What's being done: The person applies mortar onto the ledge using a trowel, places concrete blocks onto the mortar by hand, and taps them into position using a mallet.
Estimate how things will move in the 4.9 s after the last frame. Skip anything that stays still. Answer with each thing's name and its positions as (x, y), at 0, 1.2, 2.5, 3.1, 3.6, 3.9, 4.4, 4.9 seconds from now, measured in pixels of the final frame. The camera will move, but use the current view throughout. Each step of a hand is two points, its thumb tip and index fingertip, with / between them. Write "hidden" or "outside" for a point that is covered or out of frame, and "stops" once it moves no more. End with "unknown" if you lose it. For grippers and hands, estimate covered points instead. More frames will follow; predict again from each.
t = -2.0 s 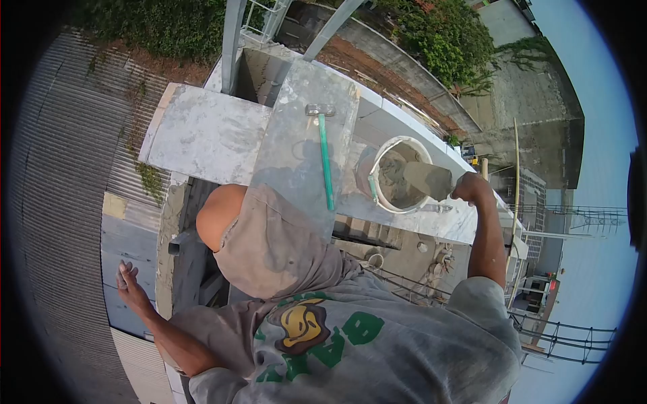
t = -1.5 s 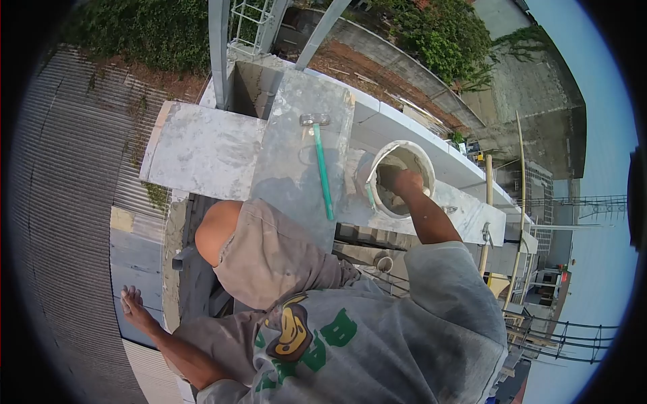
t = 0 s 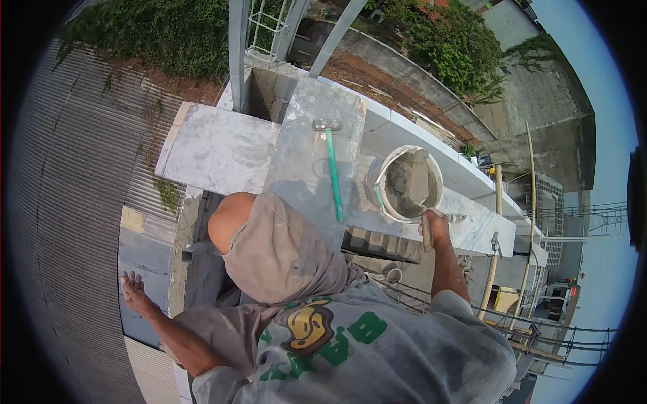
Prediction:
mortar trowel with wooden handle: (421, 192) (169, 325) (177, 321) (173, 289) (174, 330) (168, 322) (174, 310) (160, 232)
left hand: (122, 279)/(125, 274) outside outside outside outside outside outside outside
right hand: (425, 209)/(422, 214) (169, 307)/(163, 308) (177, 310)/(172, 305) (173, 275)/(168, 271) (172, 320)/(168, 313) (169, 314)/(163, 305) (170, 299)/(166, 294) (157, 213)/(154, 207)

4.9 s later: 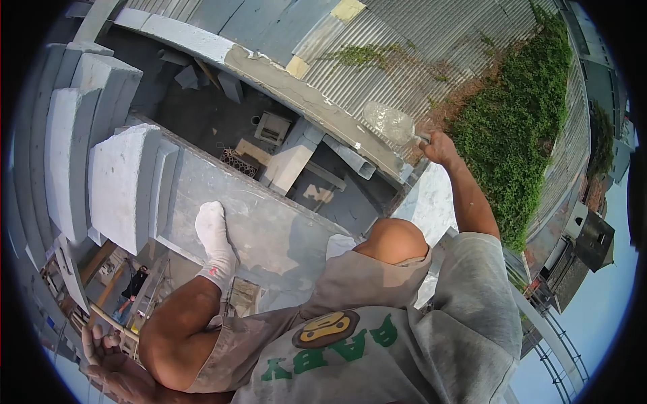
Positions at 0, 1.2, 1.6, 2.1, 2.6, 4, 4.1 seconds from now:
left hand: (89, 366)/(85, 330) (435, 146)/(436, 95) (103, 171)/(104, 154) (49, 234)/(46, 234) unknown
right hand: (419, 142)/(422, 135) (346, 354)/(350, 353) (493, 211)/(495, 216) (156, 109)/(163, 99) unknown

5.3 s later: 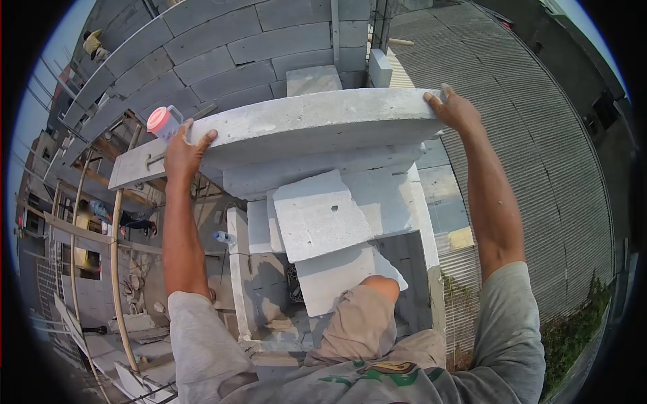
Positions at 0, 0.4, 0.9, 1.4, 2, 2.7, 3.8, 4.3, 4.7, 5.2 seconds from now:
long whole concrete block: (315, 123) (313, 137) (366, 162) (520, 310) (469, 347) (458, 344) (457, 343) (458, 350) (448, 342) (451, 346)
left hand: (217, 135)/(186, 122) (213, 172)/(203, 132) (235, 173)/(241, 121) (482, 234)/(521, 223) (463, 295)/(483, 293) (454, 296)/(471, 295) (461, 295)/(470, 282) (459, 294)/(464, 281) stops
right hand: (422, 97)/(447, 88) (414, 143)/(409, 106) (481, 221)/(493, 182) (519, 369)/(543, 358) (461, 393)/(475, 386) (452, 389)/(465, 380) (453, 391)/(463, 385) (441, 403)/(466, 393) outside (436, 391)/(445, 390)

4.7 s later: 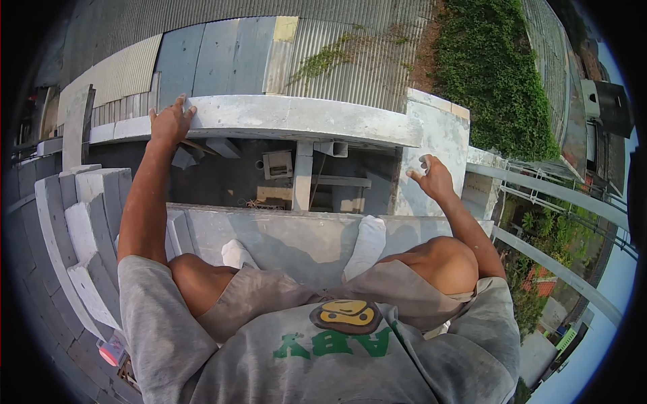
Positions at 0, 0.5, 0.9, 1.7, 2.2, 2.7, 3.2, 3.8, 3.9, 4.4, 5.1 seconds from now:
left hand: (191, 110)/(182, 95) (192, 111)/(182, 96) (195, 110)/(183, 98) (194, 110)/(183, 96) (193, 109)/(183, 95) (191, 109)/(183, 93) (193, 109)/(182, 95) (194, 109)/(183, 95) (192, 109)/(182, 95) (271, 81)/(266, 62) (337, 114)/(335, 91)
right hand: (410, 173)/(421, 160) (390, 153)/(400, 134) (392, 152)/(397, 138) (392, 150)/(396, 136) (391, 151)/(394, 137) (390, 150)/(395, 133) (390, 149)/(393, 137) (390, 150)/(393, 136) (390, 148)/(392, 134) (477, 177)/(475, 177) (507, 168)/(512, 176)

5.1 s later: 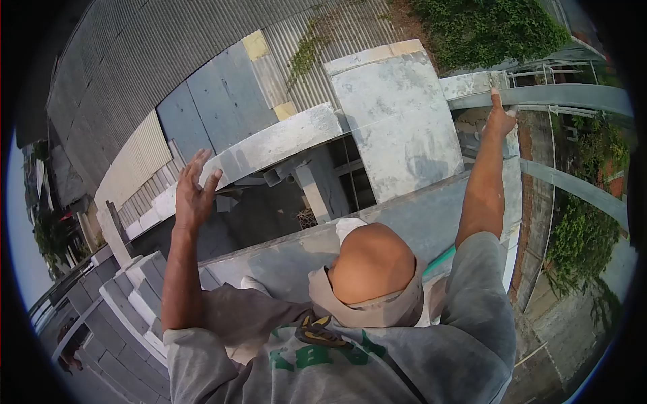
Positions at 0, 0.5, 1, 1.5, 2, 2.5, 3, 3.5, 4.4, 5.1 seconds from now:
green-handled mallet: (441, 260) (441, 260) (441, 260) (441, 260) (441, 260) (467, 240) (264, 224) (179, 216) (153, 219) (164, 215)
left hand: (218, 174)/(208, 154) (231, 177)/(221, 156) (213, 181)/(202, 162) (142, 214)/(129, 201) (161, 214)/(153, 204) (181, 202)/(171, 181) (192, 211)/(179, 186) (194, 202)/(180, 181) unknown
right hand: (493, 88)/(508, 92) (491, 90)/(508, 93) (486, 93)/(501, 95) (487, 104)/(502, 111) (475, 213)/(486, 214) (467, 235)/(465, 243) (374, 187)/(390, 192) (241, 188)/(257, 166) (211, 192)/(229, 173) (203, 201)/(216, 179)

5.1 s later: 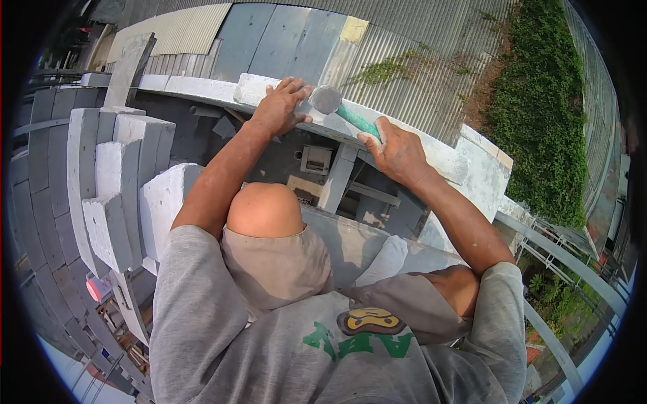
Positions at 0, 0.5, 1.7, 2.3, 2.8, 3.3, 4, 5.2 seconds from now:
green-handled mallet: (350, 116) (426, 132) (382, 128) (357, 114) (425, 147) (474, 259) (443, 304) outside
left hand: (304, 119)/(308, 88) (304, 119)/(313, 89) (304, 119)/(312, 89) (303, 120)/(310, 89) (303, 119)/(313, 89) (301, 115)/(313, 87) (304, 99)/(306, 75) (562, 329)/(558, 303)
right hand: (362, 138)/(378, 131) (429, 155)/(440, 156) (396, 147)/(410, 145) (370, 134)/(387, 131) (432, 167)/(444, 169) (463, 270)/(454, 276) (431, 300)/(434, 306) outside

